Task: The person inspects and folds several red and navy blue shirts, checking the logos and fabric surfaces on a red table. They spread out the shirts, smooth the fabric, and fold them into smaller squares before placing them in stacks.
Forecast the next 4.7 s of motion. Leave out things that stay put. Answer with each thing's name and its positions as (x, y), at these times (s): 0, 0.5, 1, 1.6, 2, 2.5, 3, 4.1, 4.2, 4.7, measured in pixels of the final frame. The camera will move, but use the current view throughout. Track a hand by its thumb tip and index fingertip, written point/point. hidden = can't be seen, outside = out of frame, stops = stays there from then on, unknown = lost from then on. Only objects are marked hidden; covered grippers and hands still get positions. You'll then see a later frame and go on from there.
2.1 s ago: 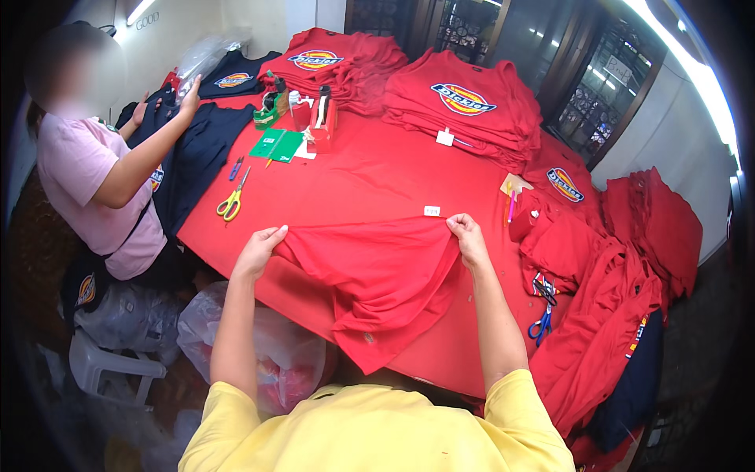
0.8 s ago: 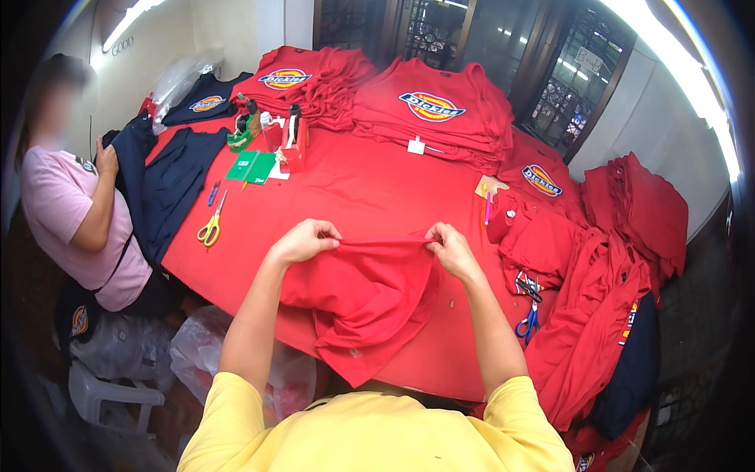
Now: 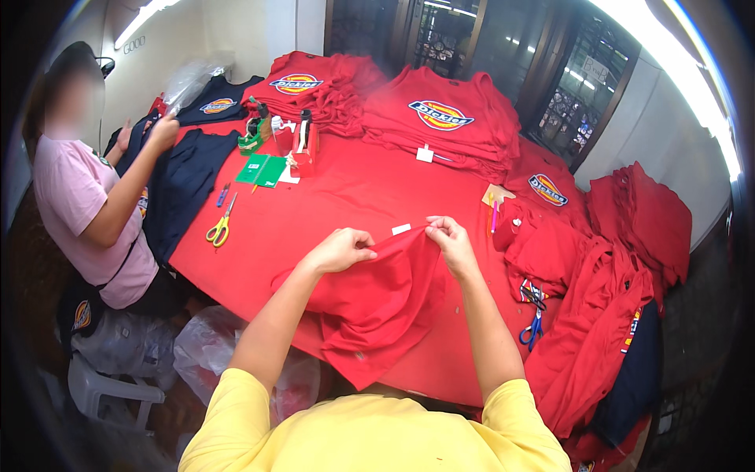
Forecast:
left hand: (375, 253)/(369, 250) (330, 250)/(328, 249) (301, 270)/(297, 269) (276, 268)/(278, 269) (272, 269)/(276, 268) (271, 268)/(275, 268) (268, 267)/(272, 268) (256, 259)/(266, 249) (259, 260)/(267, 250) (273, 270)/(272, 265)
right hand: (428, 227)/(429, 226) (431, 213)/(429, 211) (451, 223)/(450, 222) (452, 230)/(451, 228) (453, 233)/(452, 231) (452, 234)/(450, 232) (452, 237)/(450, 235) (450, 238)/(446, 236) stops

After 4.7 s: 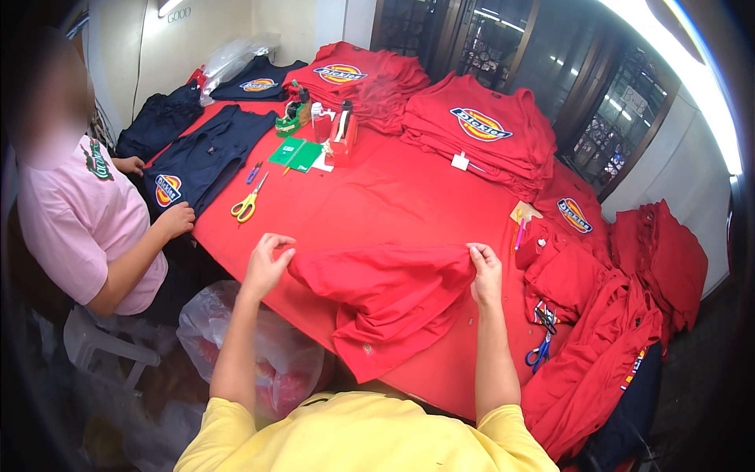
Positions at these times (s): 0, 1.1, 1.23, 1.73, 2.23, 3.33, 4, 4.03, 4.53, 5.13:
red sleeveless Dickies shirt: (389, 295) (346, 242) (353, 247) (376, 225) (426, 171) (379, 250) (386, 263) (386, 262) (403, 269) (381, 255)
left hand: (294, 253)/(294, 248) (206, 274)/(225, 260) (231, 285)/(240, 283) (202, 199)/(212, 196) (89, 47)/(99, 33) (258, 290)/(259, 281) (305, 293)/(313, 275) (335, 295)/(344, 277) (465, 232)/(465, 223) (430, 216)/(427, 214)
right hand: (470, 248)/(467, 246) (419, 229)/(425, 208) (381, 319)/(380, 302) (498, 253)/(500, 246) unknown

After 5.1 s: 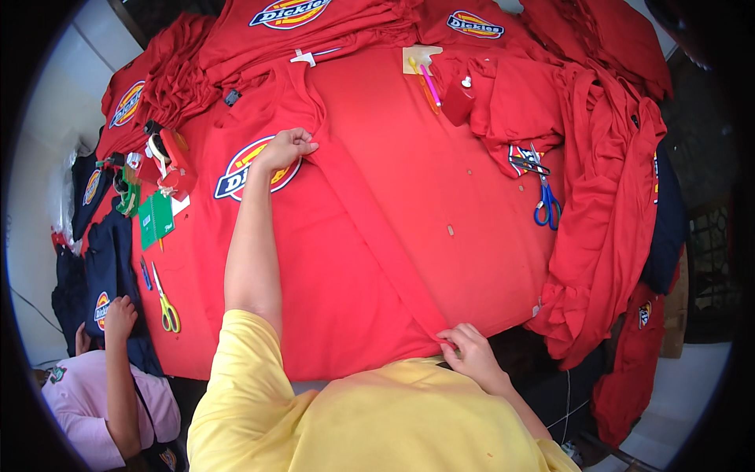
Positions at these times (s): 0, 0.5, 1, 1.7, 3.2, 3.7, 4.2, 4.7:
red sleeveless Dickies shirt: (301, 242) (300, 239) (324, 235) (349, 224) (317, 237) (296, 249) (284, 250) (294, 240)
left hand: (316, 146)/(312, 146) (318, 132)/(315, 129) (359, 99)/(350, 94) (446, 183)/(443, 155) (306, 362)/(283, 356) (257, 339)/(249, 336) (250, 319)/(247, 321) (218, 235)/(221, 240)
right hand: (442, 346)/(442, 339) (442, 352)/(444, 346) (475, 336)/(477, 330) (456, 305)/(471, 271) (213, 188)/(223, 175) (234, 207)/(236, 190) (211, 213)/(206, 213) (212, 204)/(204, 211)

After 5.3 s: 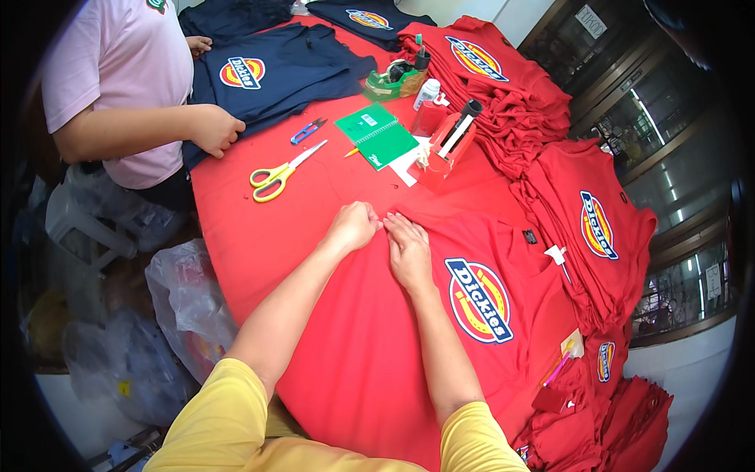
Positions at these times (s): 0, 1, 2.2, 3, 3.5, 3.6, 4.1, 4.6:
red sleeveless Dickies shirt: (395, 324) (382, 348) (387, 350) (400, 332) (397, 329) (394, 330) (386, 344) (368, 365)
left hand: (380, 225)/(371, 222) (251, 342)/(245, 337) (326, 271)/(319, 263) (371, 239)/(361, 234) (357, 251)/(348, 241) (357, 248)/(347, 240) (302, 292)/(294, 284) (249, 343)/(240, 336)
right hand: (392, 236)/(388, 222) (363, 246)/(399, 205) (392, 242)/(389, 225) (395, 221)/(386, 212) (386, 212)/(394, 206) (377, 223)/(387, 212) (372, 232)/(386, 215) (371, 235)/(402, 213)

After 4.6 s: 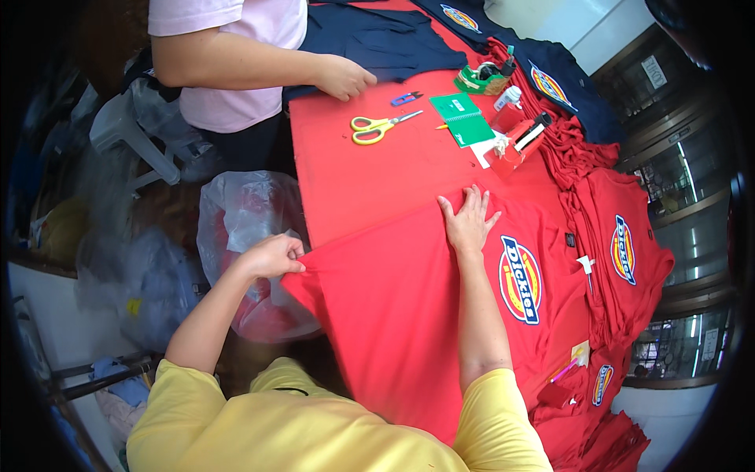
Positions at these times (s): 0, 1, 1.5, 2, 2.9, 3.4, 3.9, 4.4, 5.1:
red sleeveless Dickies shirt: (434, 301) (445, 311) (449, 317) (453, 313) (447, 312) (447, 312) (447, 312) (447, 312) (466, 312)
small piece of white tape: hidden hidden hidden hidden hidden (523, 146) (476, 181) (437, 203) (375, 239)
left hand: (306, 270)/(297, 263) (454, 271)/(457, 238) (421, 289)/(430, 265) (415, 271)/(427, 258) (349, 210)/(355, 195) unknown
right hand: (442, 201)/(471, 189) (525, 344)/(544, 344) (524, 353)/(544, 346) (529, 354)/(546, 355) (516, 142)/(520, 158) (519, 149)/(518, 151) (474, 183)/(481, 179) (382, 244)/(395, 224) (519, 396)/(523, 393)

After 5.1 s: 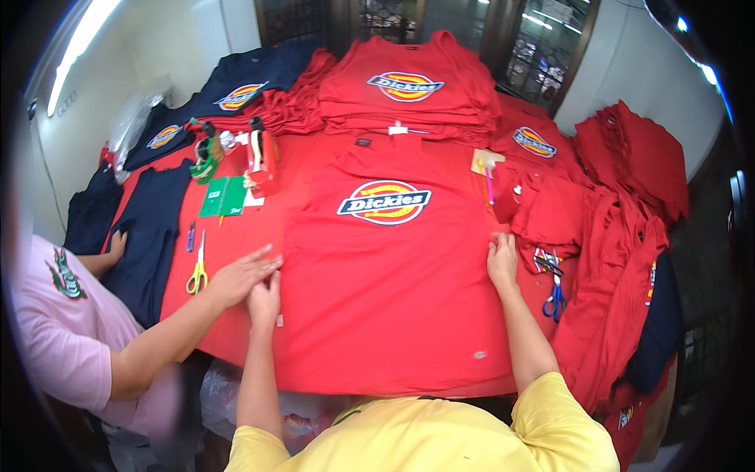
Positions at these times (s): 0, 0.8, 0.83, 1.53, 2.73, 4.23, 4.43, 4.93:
red sleeveless Dickies shirt: (383, 265) (395, 272) (394, 272) (382, 277) (381, 268) (390, 263) (403, 300) (380, 196)
small piece of white tape: (280, 320) (273, 337) (273, 338) (283, 345) hidden (280, 325) (266, 341) hidden
left hand: (274, 274)/(266, 270) (272, 342)/(266, 349) (271, 346)/(264, 353) (253, 324)/(246, 321) (327, 299)/(295, 279) (274, 242)/(269, 247) (225, 249)/(222, 245) (161, 198)/(164, 187)
right hand: (492, 241)/(491, 236) (507, 379)/(518, 377) (506, 381)/(517, 379) (522, 341)/(527, 336) (455, 226)/(467, 205) (483, 232)/(491, 236) (549, 247)/(553, 223) (575, 206)/(571, 196)

